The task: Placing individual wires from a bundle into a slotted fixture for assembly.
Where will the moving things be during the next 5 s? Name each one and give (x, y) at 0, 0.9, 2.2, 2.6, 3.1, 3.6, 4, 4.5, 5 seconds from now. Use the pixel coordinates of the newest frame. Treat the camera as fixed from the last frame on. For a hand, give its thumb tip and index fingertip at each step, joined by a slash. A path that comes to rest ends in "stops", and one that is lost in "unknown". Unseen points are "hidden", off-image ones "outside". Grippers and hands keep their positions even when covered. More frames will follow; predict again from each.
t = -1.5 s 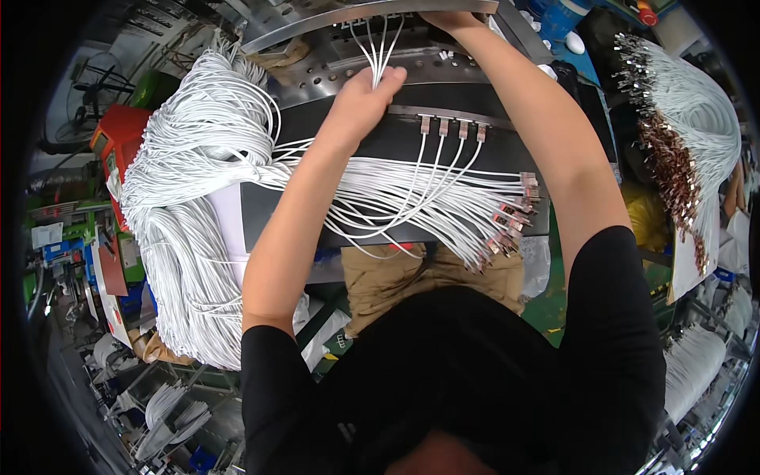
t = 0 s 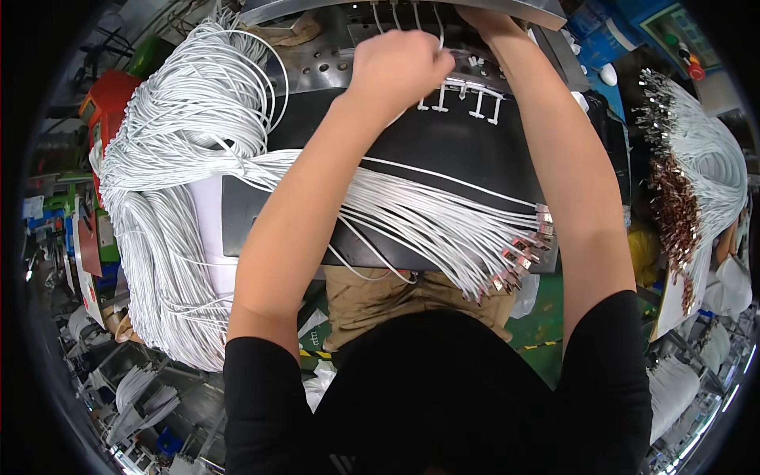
large bundle of white cables: (380, 202) (380, 202) (380, 202) (380, 202) (362, 180) (377, 170) (408, 176) (424, 166) (408, 178)
four white cables on a slotted metal fixture: (410, 26) (413, 56) (415, 86) stops
white plastic molding runner: (458, 97) (458, 97) (458, 97) (458, 97) (458, 97) (458, 97) (569, 279) hidden hidden
left hand: (441, 53)/(422, 61) (391, 53)/(384, 27) (296, 254)/(305, 258) (287, 257)/(286, 237) (425, 211)/(485, 186) (480, 203)/(514, 176) (315, 180)/(334, 140) (372, 155)/(361, 144) (362, 150)/(354, 140)
right hand: outside (434, 32)/(447, 12) (473, 272)/(482, 248) (608, 232)/(609, 217) (599, 163)/(629, 147) (503, 150)/(492, 127) (581, 257)/(566, 269) (575, 255)/(573, 251) (480, 178)/(476, 145)

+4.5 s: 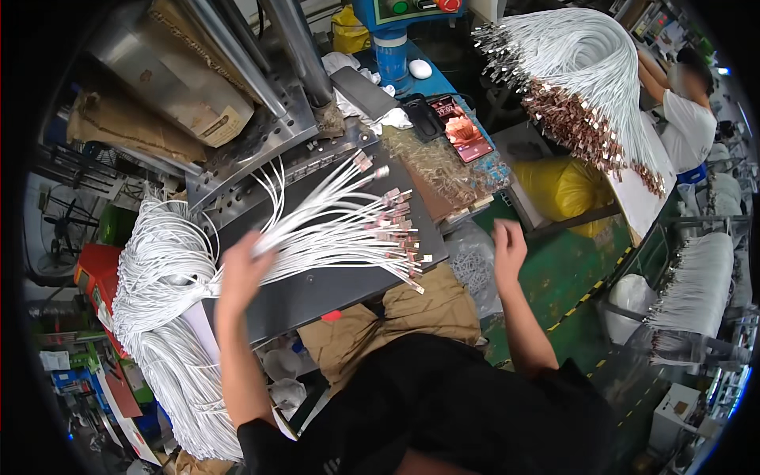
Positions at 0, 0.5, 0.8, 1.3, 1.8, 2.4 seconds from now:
large bundle of white cables: (315, 237) (302, 252) (301, 256) (294, 257) stops
small bunch of white cables with connectors: hidden hidden (302, 219) (293, 201) (321, 289) (317, 224)
slotted metal fixture bar: (335, 153) (335, 153) (335, 153) (335, 153) (335, 153) (323, 166)
left hand: (275, 249)/(268, 244) (267, 249)/(262, 244) (282, 236)/(279, 242) (277, 230)/(277, 233) (342, 225)/(355, 235) (320, 193)/(329, 196)
right hand: (499, 228)/(498, 226) (350, 224)/(335, 204) (339, 210)/(327, 192) (346, 200)/(336, 185) (317, 205)/(308, 207) (336, 177)/(326, 162)

